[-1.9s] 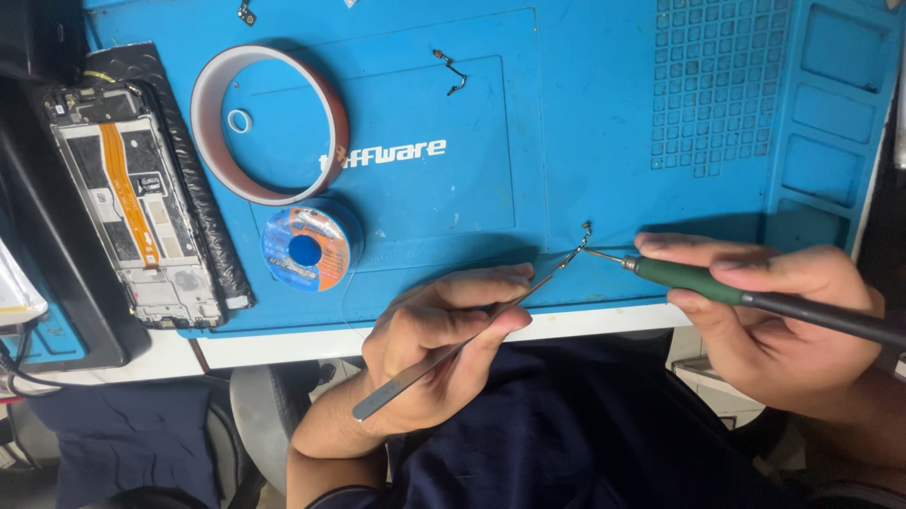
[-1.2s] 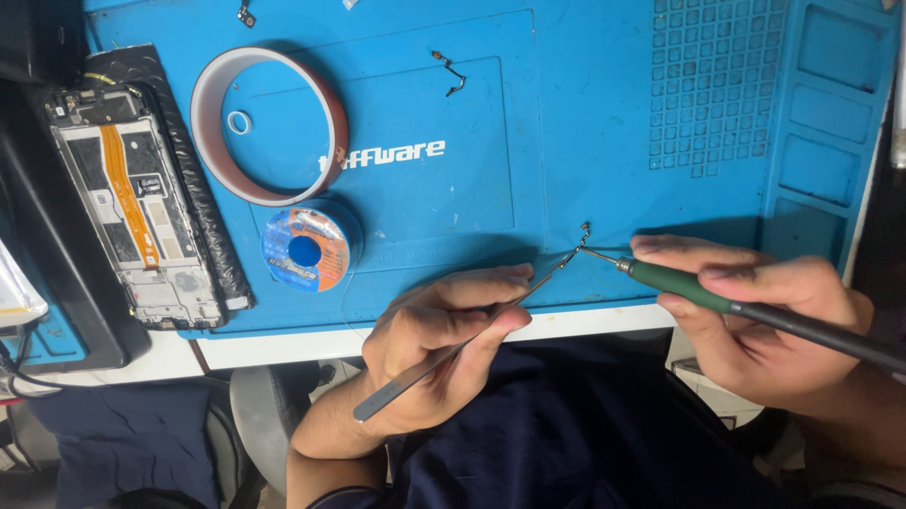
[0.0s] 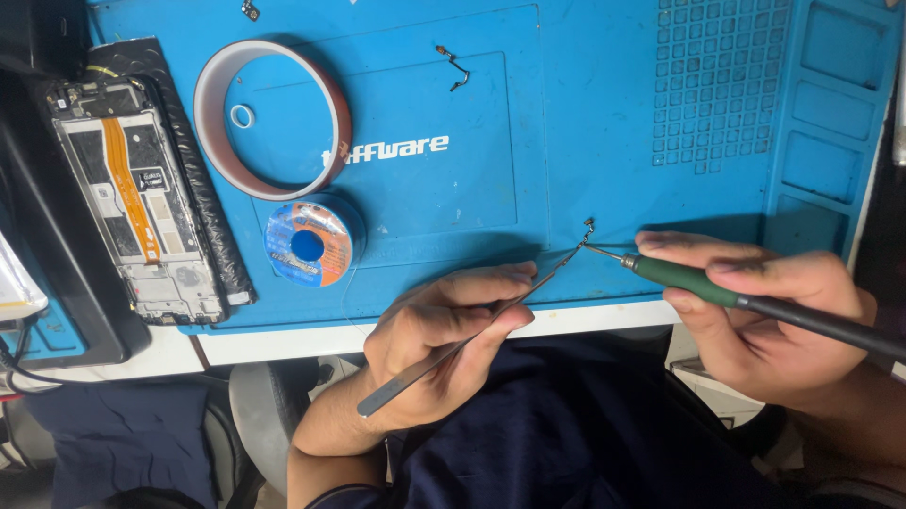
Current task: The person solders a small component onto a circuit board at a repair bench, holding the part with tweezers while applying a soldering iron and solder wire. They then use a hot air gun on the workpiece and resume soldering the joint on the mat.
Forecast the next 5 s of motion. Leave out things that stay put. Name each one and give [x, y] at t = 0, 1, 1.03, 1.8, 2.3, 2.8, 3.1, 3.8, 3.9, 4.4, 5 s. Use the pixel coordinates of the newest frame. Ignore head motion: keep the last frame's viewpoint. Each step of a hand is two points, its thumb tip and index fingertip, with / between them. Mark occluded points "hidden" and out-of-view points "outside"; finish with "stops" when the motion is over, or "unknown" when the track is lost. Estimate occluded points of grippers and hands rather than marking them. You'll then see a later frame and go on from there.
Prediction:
metal tweezers: [464, 336] [464, 336] [463, 336] [464, 337] [463, 337] [462, 337] [462, 337] [477, 265] [458, 263] [472, 252] [504, 263]
green-grip soldering iron: [729, 294] [727, 289] [726, 290] [726, 290] [727, 290] [726, 291] [726, 291] [719, 282] [715, 281] [709, 273] [718, 277]
left hand: [523, 320]/[474, 312] [522, 318]/[473, 310] [522, 319]/[473, 310] [523, 323]/[473, 317] [522, 320]/[472, 316] [516, 320]/[470, 316] [515, 324]/[466, 316] [458, 286]/[473, 241] [454, 300]/[494, 242] [470, 292]/[526, 239] [485, 309]/[530, 243]
right hand: [678, 295]/[720, 258] [678, 289]/[718, 255] [678, 290]/[719, 254] [677, 290]/[718, 255] [678, 288]/[720, 255] [675, 290]/[717, 254] [677, 288]/[722, 253] [662, 276]/[707, 246] [662, 275]/[709, 249] [660, 272]/[699, 245] [663, 269]/[709, 242]

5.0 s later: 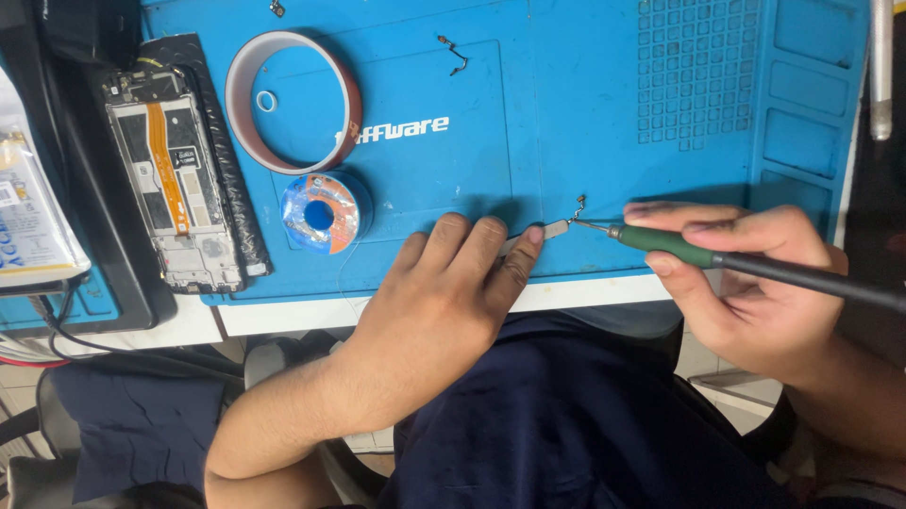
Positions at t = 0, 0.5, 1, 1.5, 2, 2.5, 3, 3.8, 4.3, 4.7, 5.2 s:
green-grip soldering iron: [712, 259] [716, 263] [714, 285] [712, 296] [715, 298] [724, 299] [720, 293] [720, 299] [712, 296] stops
right hand: [660, 253]/[702, 225] [658, 265]/[691, 241] [658, 291]/[693, 256] [659, 298]/[690, 249] [658, 294]/[688, 268] [675, 296]/[673, 271] [676, 300]/[712, 261] [667, 297]/[662, 279] [662, 288]/[693, 263] [671, 287]/[697, 257] [665, 294]/[696, 257]

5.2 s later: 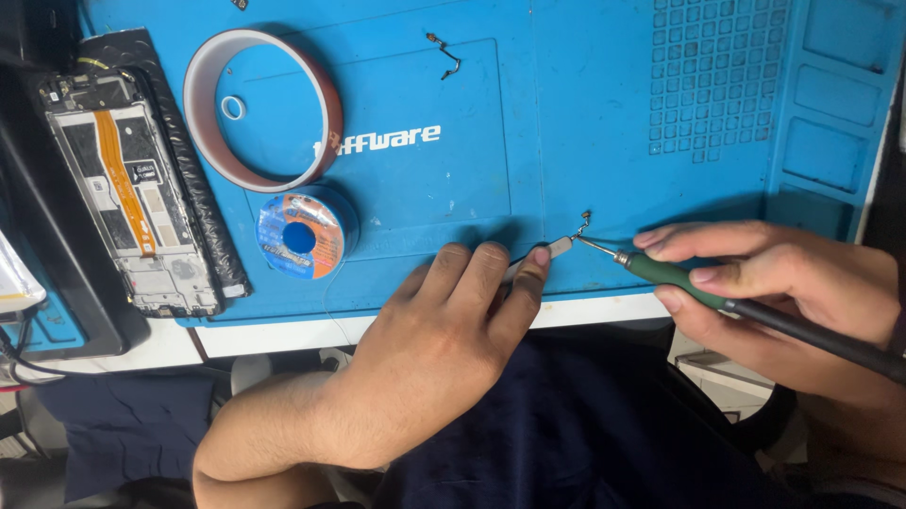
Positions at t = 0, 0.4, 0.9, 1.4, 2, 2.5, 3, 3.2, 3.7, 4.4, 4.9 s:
metal tweezers: [510, 269] [509, 268] [510, 269] [509, 269] [509, 270] [508, 269] [507, 270] [508, 270] [507, 269] [456, 226] [470, 238]
green-grip soldering iron: [721, 300] [720, 298] [718, 299] [720, 299] [718, 302] [717, 305] [712, 307] [716, 303] [714, 304] [789, 211] [664, 231]
small bent flex cable: [579, 232] [579, 232] [579, 232] [579, 232] [579, 232] [579, 232] [579, 232] [579, 232] [579, 232] [579, 232] [603, 221]
left hand: [495, 314]/[533, 249] [493, 315]/[532, 249] [494, 312]/[532, 249] [492, 313]/[533, 250] [493, 311]/[532, 249] [492, 312]/[534, 248] [491, 309]/[532, 247] [492, 313]/[533, 247] [492, 307]/[533, 248] [457, 264]/[492, 219] [480, 268]/[527, 243]
right hand: [666, 301]/[701, 266] [663, 300]/[695, 261] [662, 300]/[698, 264] [663, 294]/[686, 265] [666, 302]/[691, 273] [664, 303]/[699, 269] [663, 306]/[663, 298] [662, 303]/[669, 289] [662, 304]/[683, 275] [713, 262]/[707, 250] [613, 239]/[614, 230]

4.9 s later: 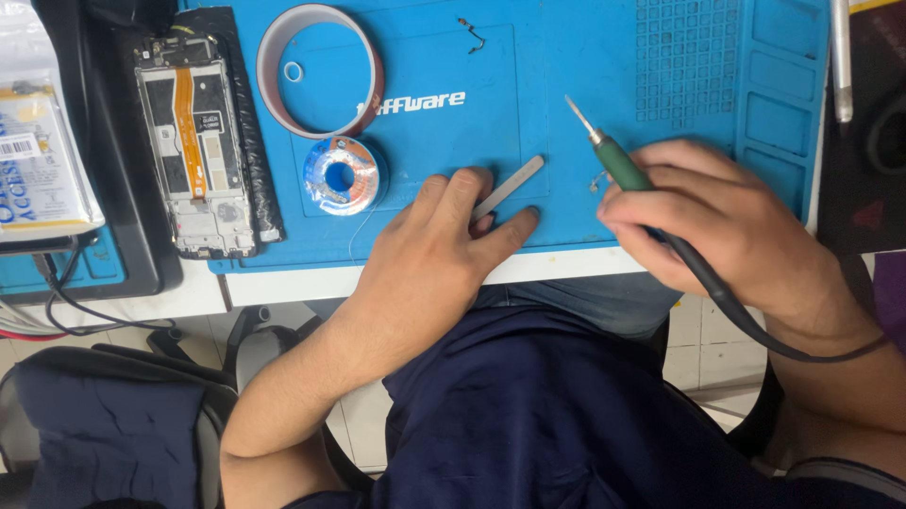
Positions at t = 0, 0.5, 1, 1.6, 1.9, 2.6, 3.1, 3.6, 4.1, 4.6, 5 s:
metal tweezers: [480, 211] [477, 205] [479, 198] [502, 221] [502, 227] [503, 236] [504, 238] [504, 239] [545, 247] [507, 254] [510, 254]
green-grip soldering iron: [651, 206] [675, 165] [678, 172] [665, 194] [662, 198] [738, 244] [741, 254] [739, 264] stops
small bent flex cable: [599, 184] [604, 170] [614, 187] [608, 203] [605, 202] [610, 199] stops
left hand: [488, 239]/[531, 215] [475, 238]/[516, 193] [476, 235]/[515, 182] [540, 256]/[573, 203] [538, 253]/[564, 202] [537, 265]/[565, 208] [534, 271]/[566, 212] [534, 270]/[565, 214] [532, 290]/[573, 230] [530, 285]/[570, 218] [530, 288]/[572, 221]
right hand: [606, 220]/[608, 203] [634, 191]/[644, 170] [631, 203]/[638, 176] [626, 216]/[628, 191] [628, 217]/[622, 198] [689, 258]/[704, 245] [672, 261]/[693, 234] [673, 276]/[684, 248] [665, 277]/[681, 248] [675, 272]/[690, 243] [674, 271]/[690, 245]

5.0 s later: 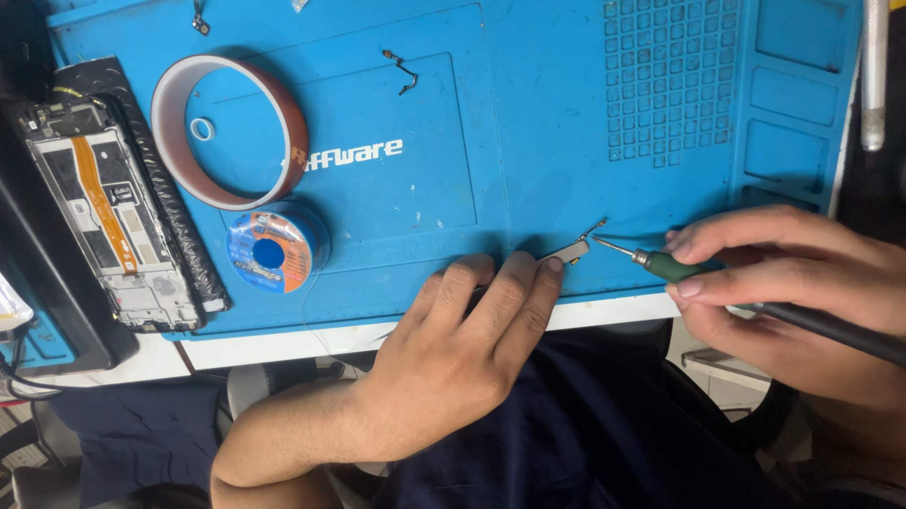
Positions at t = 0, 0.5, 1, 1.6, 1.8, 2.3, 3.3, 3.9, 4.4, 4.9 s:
green-grip soldering iron: [742, 297] [736, 297] [738, 298] [737, 297] [739, 294] [742, 285] [746, 258] [734, 250] [739, 255] [741, 255]
right hand: [668, 298]/[684, 279] [662, 301]/[672, 280] [666, 296]/[675, 278] [665, 296]/[676, 278] [666, 292]/[681, 275] [669, 288]/[683, 273] [677, 272]/[680, 255] [664, 267]/[672, 248] [668, 272]/[670, 258] [672, 270]/[679, 257]

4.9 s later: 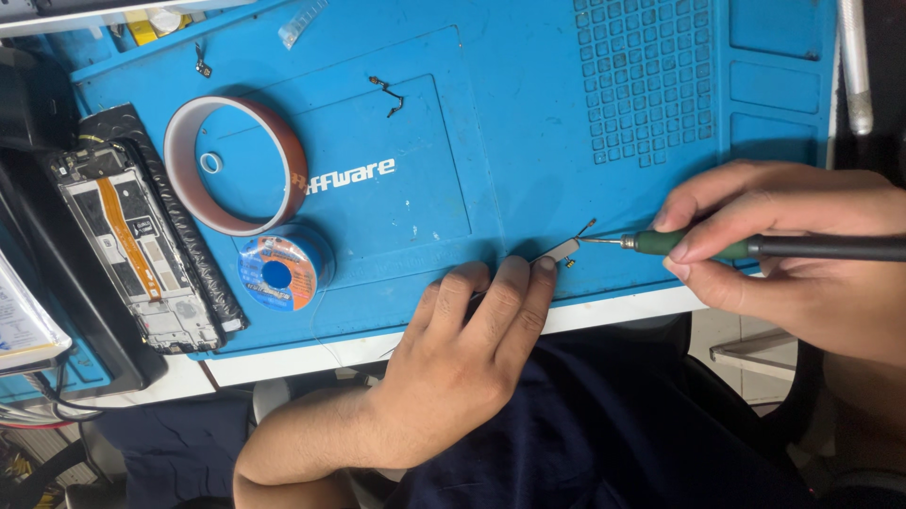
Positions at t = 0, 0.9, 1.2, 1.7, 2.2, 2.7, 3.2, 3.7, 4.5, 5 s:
green-grip soldering iron: [745, 246] [745, 252] [745, 256] [737, 288] [732, 293] [732, 282] stops
right hand: [676, 265]/[681, 252] [672, 269]/[679, 256] [671, 273]/[678, 254] [669, 301]/[673, 274] [663, 304]/[667, 280] [662, 291]/[672, 269] stops

